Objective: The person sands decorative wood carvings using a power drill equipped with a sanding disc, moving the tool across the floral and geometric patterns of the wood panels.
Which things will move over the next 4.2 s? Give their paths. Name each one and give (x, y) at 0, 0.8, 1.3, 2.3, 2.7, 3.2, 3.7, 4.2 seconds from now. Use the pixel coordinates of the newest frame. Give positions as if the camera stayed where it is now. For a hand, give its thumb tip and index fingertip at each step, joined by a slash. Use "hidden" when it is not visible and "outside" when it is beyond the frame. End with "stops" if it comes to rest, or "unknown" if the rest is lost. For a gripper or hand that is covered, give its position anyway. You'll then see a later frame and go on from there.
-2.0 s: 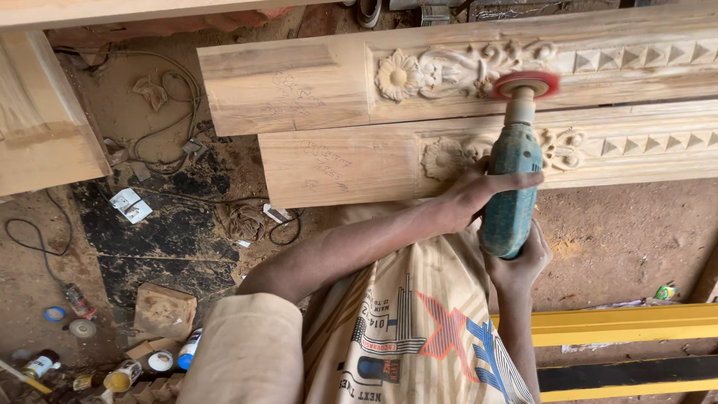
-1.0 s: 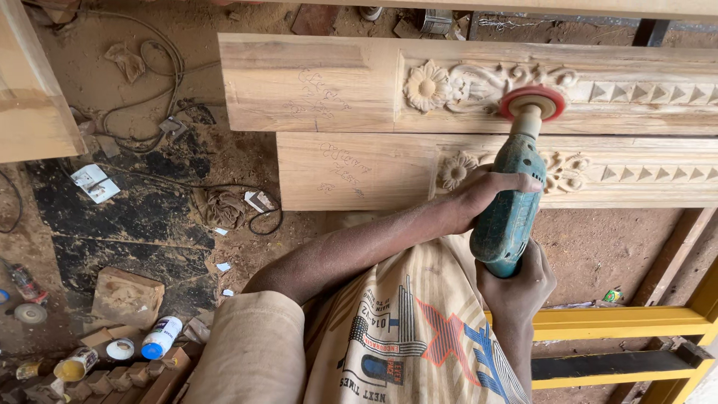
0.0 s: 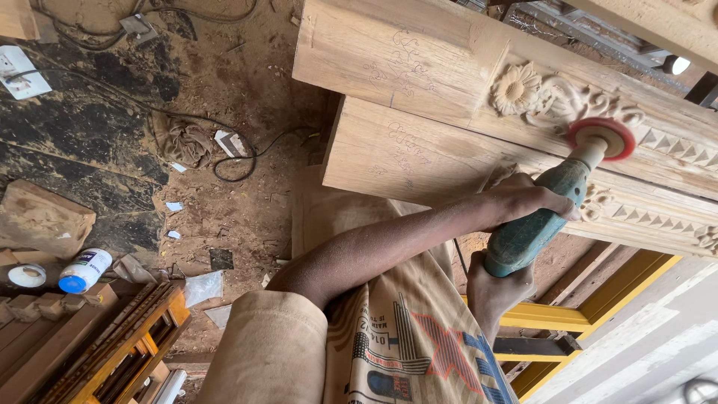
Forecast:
left hand: (568, 218)/(558, 215) (562, 202)/(553, 207) (565, 215)/(553, 216) (567, 210)/(562, 209) (574, 206)/(566, 201) (570, 223)/(550, 214) (565, 215)/(553, 208) (561, 216)/(555, 211)
right hand: (483, 252)/(504, 246) (479, 240)/(493, 239) (478, 247)/(494, 240) (466, 245)/(486, 240) (483, 246)/(500, 242) (483, 252)/(497, 249) (480, 244)/(493, 242) (481, 249)/(502, 241)

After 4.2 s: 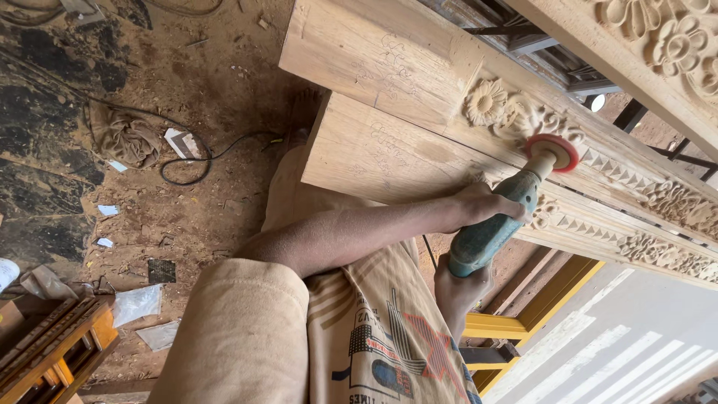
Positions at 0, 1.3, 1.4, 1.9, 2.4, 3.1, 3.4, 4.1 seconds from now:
teal power drill with red sanding disc: (505, 211) (506, 222) (506, 223) (518, 228) (523, 227) (523, 228) (524, 227) (540, 224)
left hand: (521, 219)/(513, 217) (519, 246)/(516, 236) (523, 250)/(518, 239) (542, 253)/(529, 241) (548, 253)/(533, 244) (554, 252)/(547, 235) (548, 251)/(538, 238) (568, 243)/(558, 233)
right hand: (448, 253)/(467, 245) (475, 271)/(495, 261) (478, 269)/(496, 259) (500, 273)/(517, 258) (498, 276)/(518, 259) (492, 277)/(514, 261) (496, 278)/(519, 261) (492, 272)/(522, 253)

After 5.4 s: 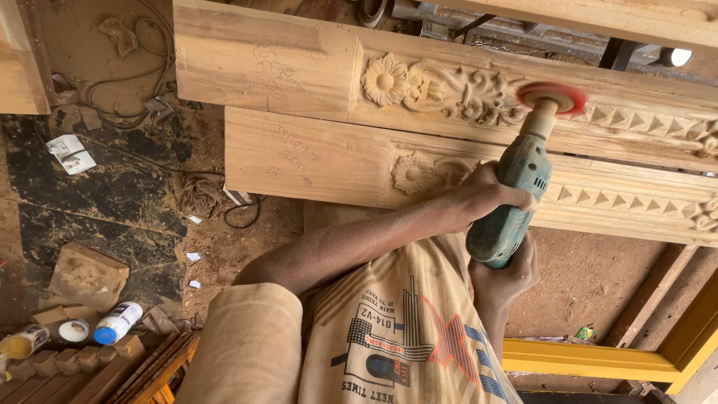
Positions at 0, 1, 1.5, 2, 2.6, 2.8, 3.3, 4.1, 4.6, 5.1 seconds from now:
teal power drill with red sanding disc: (516, 183) (491, 161) (510, 162) (520, 163) (502, 165) (494, 154) (496, 162) (497, 189) (480, 184) (468, 174)
left hand: (529, 206)/(529, 190) (512, 176)/(513, 170) (525, 179)/(523, 177) (540, 179)/(533, 178) (523, 168)/(517, 177) (516, 154)/(510, 166) (509, 176)/(501, 190) (513, 203)/(518, 184) (489, 188)/(497, 187) (474, 178)/(484, 176)
right hand: (485, 239)/(516, 222) (473, 220)/(491, 208) (486, 225)/(508, 206) (491, 222)/(510, 207) (467, 234)/(495, 220) (450, 228)/(480, 215) (436, 215)/(464, 218) (468, 243)/(491, 239) (452, 246)/(476, 231) (437, 234)/(461, 221)

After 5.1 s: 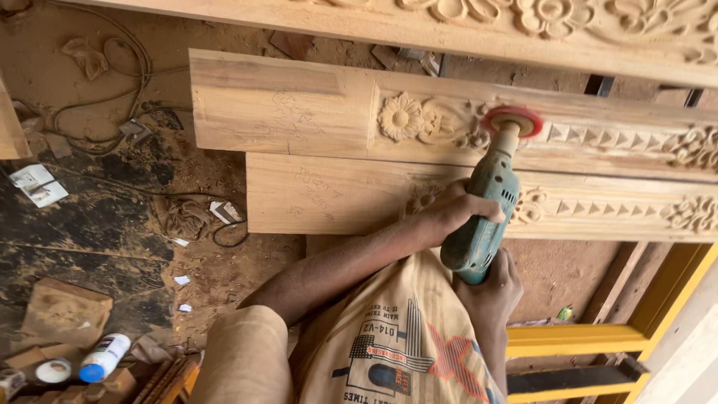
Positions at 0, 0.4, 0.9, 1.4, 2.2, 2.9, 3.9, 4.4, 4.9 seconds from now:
teal power drill with red sanding disc: (488, 203) (500, 210) (505, 205) (502, 201) (505, 195) (503, 198) (499, 202) (487, 204) (483, 204)
left hand: (498, 210)/(503, 205) (510, 223)/(511, 220) (515, 221)/(515, 216) (515, 219)/(515, 211) (521, 217)/(512, 207) (516, 216)/(486, 195) (509, 233)/(513, 223) (493, 232)/(500, 218) (485, 232)/(494, 225)
right hand: (462, 260)/(484, 247) (467, 268)/(489, 261) (470, 264)/(492, 259) (467, 261)/(490, 254) (467, 257)/(490, 246) (463, 259)/(486, 245) (463, 259)/(485, 246) (450, 263)/(474, 249) (443, 263)/(465, 248)

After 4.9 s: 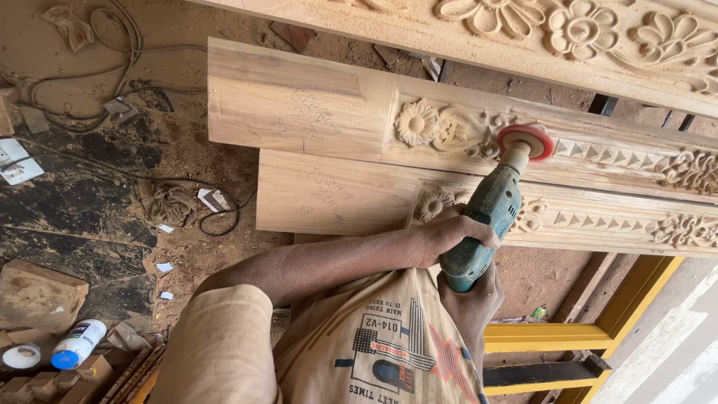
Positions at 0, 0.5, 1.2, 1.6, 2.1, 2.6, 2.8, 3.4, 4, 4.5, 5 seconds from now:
teal power drill with red sanding disc: (489, 214) (489, 214) (488, 221) (482, 221) (488, 219) (483, 217) (482, 220) (477, 210) (474, 205) (456, 199) (462, 194)
left hand: (493, 243)/(499, 236) (493, 245)/(498, 234) (491, 250)/(494, 240) (483, 251)/(488, 243) (487, 246)/(491, 238) (494, 237)/(494, 235) (501, 236)/(503, 226) (490, 222)/(493, 223) (502, 222)/(485, 220) (486, 224)/(468, 204) (478, 229)/(468, 202)
right hand: (445, 269)/(468, 256) (445, 265)/(467, 254) (438, 270)/(462, 256) (436, 269)/(462, 256) (441, 272)/(465, 258) (438, 271)/(464, 258) (435, 272)/(463, 262) (434, 265)/(473, 251) (411, 260)/(436, 248) (397, 251)/(421, 236) (391, 234)/(415, 229)

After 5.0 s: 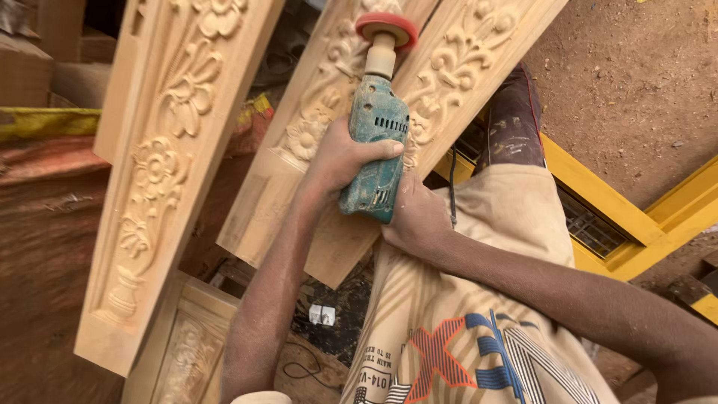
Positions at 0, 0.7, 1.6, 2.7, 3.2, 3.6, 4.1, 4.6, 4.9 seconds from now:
teal power drill with red sanding disc: (377, 132) (337, 136) (340, 143) (363, 152) (360, 148) (352, 146) (339, 142) (328, 137) (328, 134)
left hand: (395, 153)/(386, 132) (353, 162)/(348, 130) (353, 157)/(353, 137) (380, 163)/(381, 151) (374, 161)/(371, 145) (370, 159)/(368, 145) (357, 156)/(350, 143) (351, 153)/(342, 142) (351, 153)/(342, 140)
right hand: (383, 212)/(398, 186) (350, 222)/(362, 192) (362, 218)/(368, 195) (391, 229)/(399, 192) (382, 230)/(391, 194) (377, 230)/(382, 202) (350, 230)/(360, 204) (322, 226)/(341, 195) (321, 225)/(339, 195)

